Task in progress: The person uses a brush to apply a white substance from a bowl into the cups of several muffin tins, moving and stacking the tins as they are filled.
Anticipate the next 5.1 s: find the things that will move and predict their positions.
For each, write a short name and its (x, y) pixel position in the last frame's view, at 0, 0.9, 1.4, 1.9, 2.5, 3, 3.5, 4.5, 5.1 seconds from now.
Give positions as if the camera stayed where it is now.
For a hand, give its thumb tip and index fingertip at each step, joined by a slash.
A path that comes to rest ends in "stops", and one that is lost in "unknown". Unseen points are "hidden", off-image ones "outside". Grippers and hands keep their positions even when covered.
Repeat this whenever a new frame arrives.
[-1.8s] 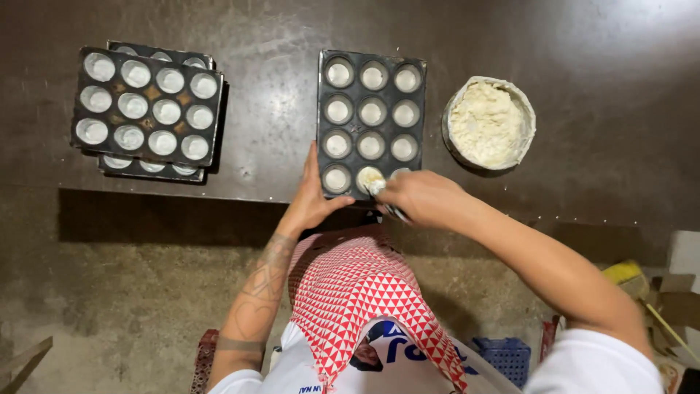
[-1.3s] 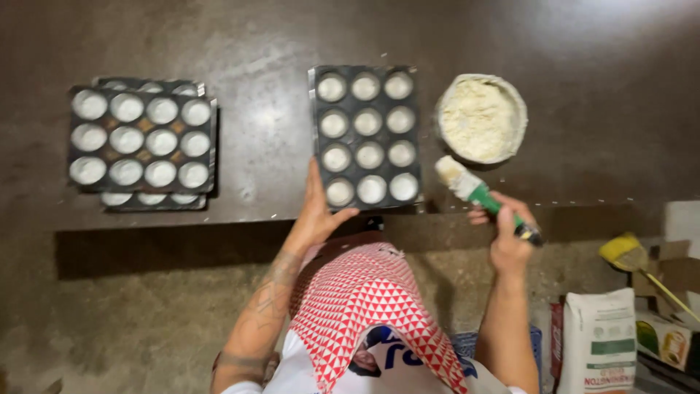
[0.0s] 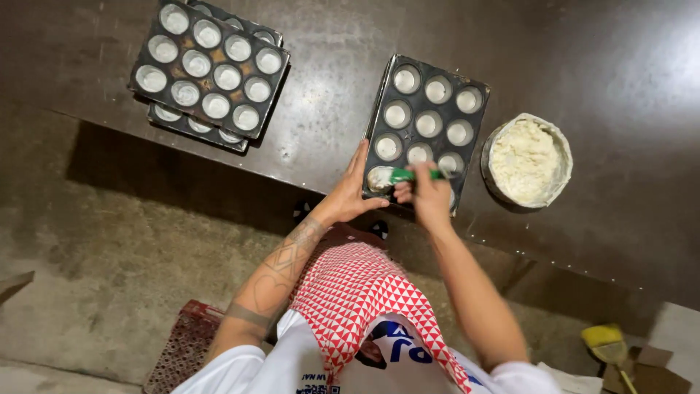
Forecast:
green-handled brush: (407, 175) (513, 197) (467, 167) (538, 204) (429, 174) (529, 198) (546, 197) (515, 198) (544, 200)
right hand: (414, 165)/(405, 169) (519, 219)/(519, 201) (486, 157)/(466, 157) (550, 198)/(550, 202) (444, 188)/(423, 176) (552, 205)/(537, 196) (548, 199)/(545, 196) (538, 204)/(526, 194) (546, 205)/(544, 196)

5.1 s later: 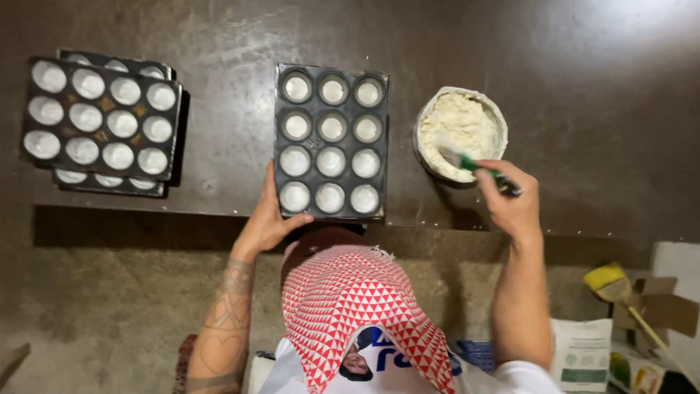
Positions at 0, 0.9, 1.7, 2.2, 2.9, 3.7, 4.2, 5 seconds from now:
green-handled brush: (477, 169) (509, 156) (359, 145) (445, 147) (406, 154) (470, 149) (486, 152) (474, 127)
left hand: (312, 219)/(268, 159) (321, 217)/(278, 160) (322, 221)/(278, 161) (324, 220)/(282, 159) (322, 219)/(277, 161) (324, 218)/(280, 160) stops
right hand: (480, 174)/(478, 164) (517, 151)/(509, 148) (389, 167)/(357, 150) (474, 155)/(457, 146) (420, 176)/(409, 156) (483, 145)/(474, 143) (486, 153)/(486, 146) (500, 135)/(482, 125)

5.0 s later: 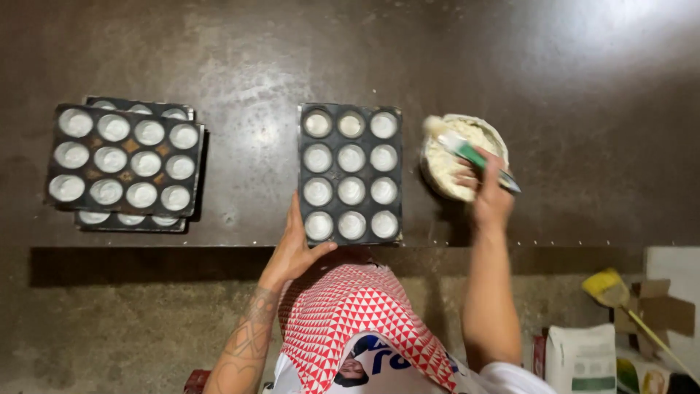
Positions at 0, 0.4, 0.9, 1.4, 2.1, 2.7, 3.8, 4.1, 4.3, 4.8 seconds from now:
green-handled brush: (469, 153) (480, 176) (367, 137) (436, 138) (435, 165) (341, 100) (421, 183) (442, 182) (446, 181) (471, 191)
dark twelve-cup muffin tin: (351, 174) (351, 174) (351, 174) (351, 174) (351, 174) (351, 174) (355, 163) (361, 154) (368, 155) (300, 143)
left hand: (335, 246)/(292, 190) (335, 242)/(288, 188) (336, 245)/(291, 190) (334, 243)/(288, 189) (335, 246)/(290, 190) (335, 246)/(289, 193) (312, 225)/(302, 210) (319, 216)/(307, 202) (327, 216)/(314, 205) (232, 213)/(234, 203)
right hand: (494, 160)/(477, 151) (479, 167)/(480, 171) (389, 158)/(365, 142) (458, 144)/(441, 133) (442, 181)/(438, 164) (341, 80)/(329, 96) (453, 189)/(426, 175) (479, 190)/(448, 171) (485, 189)/(454, 170) (515, 208)/(483, 183)

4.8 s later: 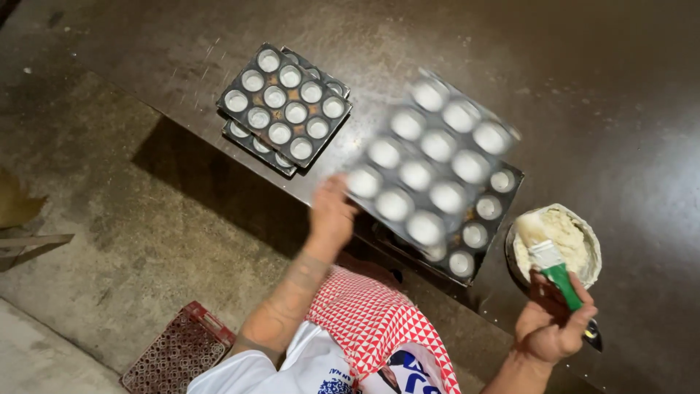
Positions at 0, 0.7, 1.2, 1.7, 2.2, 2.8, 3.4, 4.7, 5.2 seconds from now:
green-handled brush: (558, 278) (528, 280) (523, 285) (568, 334) (586, 303) (494, 295) (583, 319) (516, 288) (570, 297)
dark twelve-cup muffin tin: (428, 160) (306, 110) (311, 107) stops
left hand: (340, 180)/(344, 174) (235, 115)/(244, 113) (271, 154)/(263, 148) (310, 199)/(299, 186) (424, 268)/(412, 198) (422, 263)/(410, 196) (421, 262)/(410, 195) (419, 262)/(412, 195) (415, 261)/(412, 195)
right hand: (598, 313)/(572, 278) (558, 306)/(539, 279) (551, 311)/(534, 285) (590, 357)/(576, 336) (592, 301)/(591, 301) (510, 328)/(492, 302) (605, 328)/(589, 317) (548, 304)/(527, 292) (580, 292)/(580, 295)

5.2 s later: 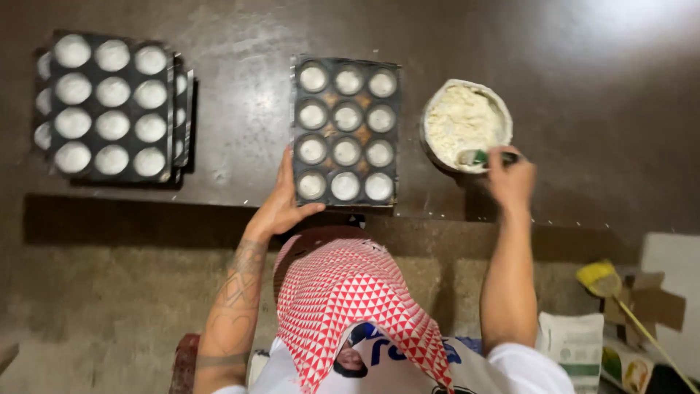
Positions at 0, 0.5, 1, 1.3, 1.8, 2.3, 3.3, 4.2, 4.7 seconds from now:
green-handled brush: (487, 158) (325, 195) (427, 170) (482, 150) (411, 168) (417, 151) (360, 164) (483, 155) (330, 162)
right hand: (493, 149)/(495, 151) (344, 209)/(326, 204) (454, 169)/(435, 165) (485, 141)/(486, 146) (441, 197)/(411, 174) (446, 150)/(425, 148) (392, 178)/(357, 166) (483, 150)/(487, 151) (375, 183)/(330, 170)

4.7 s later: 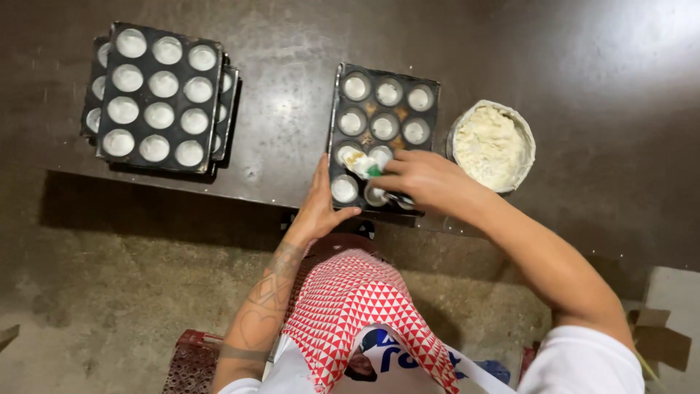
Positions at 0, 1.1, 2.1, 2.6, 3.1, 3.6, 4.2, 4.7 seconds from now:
green-handled brush: (374, 173) (515, 185) (542, 187) (495, 165) (395, 119) (535, 173) (421, 151) (388, 117)
right hand: (415, 197)/(374, 180) (518, 180)/(517, 182) (538, 183)/(536, 179) (503, 172)/(500, 163) (401, 96)/(401, 113) (544, 169)/(537, 173) (437, 177)/(422, 156) (415, 105)/(395, 113)

